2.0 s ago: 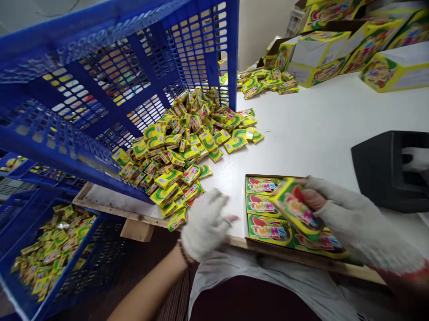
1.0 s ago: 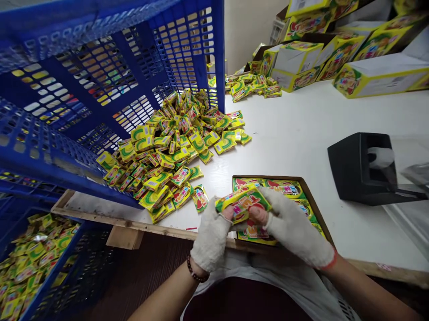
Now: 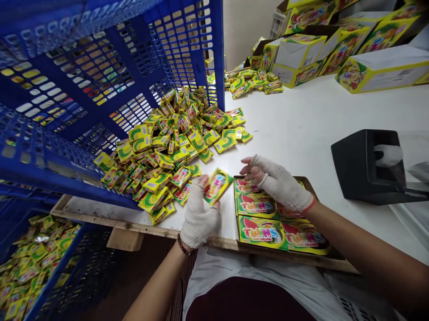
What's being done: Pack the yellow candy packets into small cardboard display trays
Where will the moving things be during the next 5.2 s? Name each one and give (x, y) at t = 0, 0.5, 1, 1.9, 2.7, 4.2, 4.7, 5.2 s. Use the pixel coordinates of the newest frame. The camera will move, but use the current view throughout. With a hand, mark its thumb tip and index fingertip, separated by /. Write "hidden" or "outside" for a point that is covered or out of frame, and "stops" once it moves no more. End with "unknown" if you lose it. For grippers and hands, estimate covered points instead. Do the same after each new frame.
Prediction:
filled candy display tray: (280, 217) (280, 217) (280, 217) (280, 217) (277, 212) (291, 216) stops
yellow candy packet: (217, 186) (250, 184) stops
yellow candy packet: (183, 193) (183, 193) (183, 193) (206, 193) hidden hidden hidden hidden
yellow candy packet: hidden hidden hidden hidden hidden hidden (199, 197) (296, 183)
left hand: (213, 201)/(210, 178) (241, 184)/(245, 175) (239, 196)/(232, 179) (202, 204)/(200, 185) (178, 191)/(178, 179) (212, 200)/(200, 191) (197, 202)/(193, 187) (277, 184)/(284, 164)
right hand: (246, 170)/(238, 166) (257, 174)/(254, 179) (257, 195)/(251, 172) (252, 195)/(246, 169) (300, 249)/(283, 224) (290, 211)/(279, 194) (294, 211)/(279, 200) (296, 173)/(281, 162)

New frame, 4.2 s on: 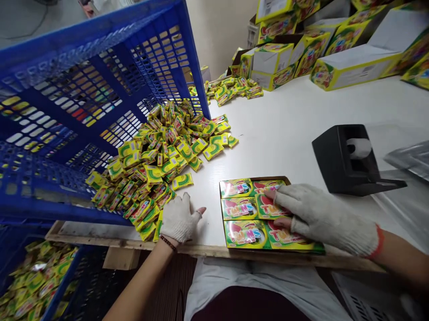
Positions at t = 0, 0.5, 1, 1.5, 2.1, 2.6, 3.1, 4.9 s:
yellow candy packet: hidden (189, 206) (268, 185) (271, 184) (277, 163) (261, 189) (261, 191) (271, 188)
left hand: (202, 208)/(190, 199) (189, 211)/(185, 196) (257, 187)/(260, 167) (254, 181)/(256, 174) (257, 185)/(253, 176) (247, 187)/(246, 182) (262, 198)/(254, 181) (279, 191)/(265, 181)
right hand: (273, 211)/(262, 195) (276, 212)/(262, 202) (270, 175)/(258, 165) (282, 174)/(273, 173) (279, 162)/(270, 154) (260, 174)/(255, 180) (256, 182)/(255, 178) (382, 161)/(383, 140)

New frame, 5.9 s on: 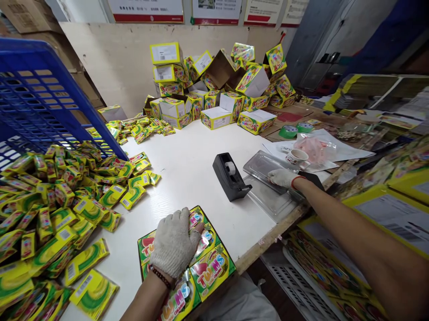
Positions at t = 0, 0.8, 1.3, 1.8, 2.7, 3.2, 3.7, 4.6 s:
clear plastic lid: (248, 199) (178, 274) (190, 254) (189, 260) (188, 256) stops
left hand: (199, 222)/(189, 218) (131, 219)/(127, 191) (144, 228)/(147, 239) (208, 241)/(203, 224) (228, 254)/(211, 219) (227, 256)/(211, 218) (228, 256)/(212, 219) (215, 239)/(211, 218)

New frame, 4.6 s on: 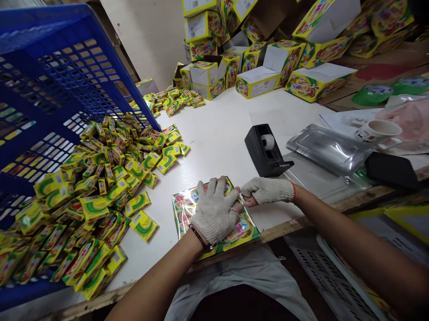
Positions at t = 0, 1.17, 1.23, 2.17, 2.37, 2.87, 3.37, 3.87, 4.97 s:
filled candy display tray: (214, 218) (208, 179) (208, 179) (208, 179) (208, 181) (208, 179) (207, 179) (208, 182) (213, 177)
clear plastic lid: (214, 217) (208, 177) (208, 177) (208, 177) (208, 179) (209, 177) (208, 177) (208, 180) (214, 175)
left hand: (241, 208)/(239, 190) (219, 202)/(229, 188) (217, 203)/(226, 192) (207, 213)/(217, 207) (207, 212)/(216, 209) (217, 209)/(217, 202) (203, 190)/(199, 182) (192, 203)/(187, 199) (200, 208)/(206, 209)

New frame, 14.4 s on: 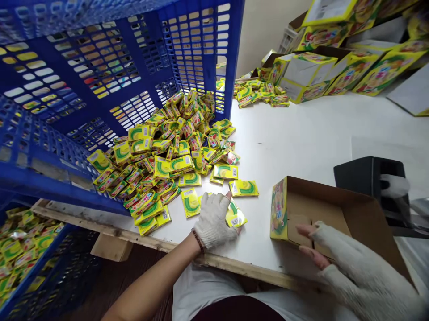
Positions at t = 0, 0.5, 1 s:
yellow candy packet: (234, 215) (241, 244) (229, 240)
yellow candy packet: hidden (208, 210) (224, 230)
left hand: (240, 230)/(230, 195) (219, 221)/(209, 209) (209, 221)/(213, 211)

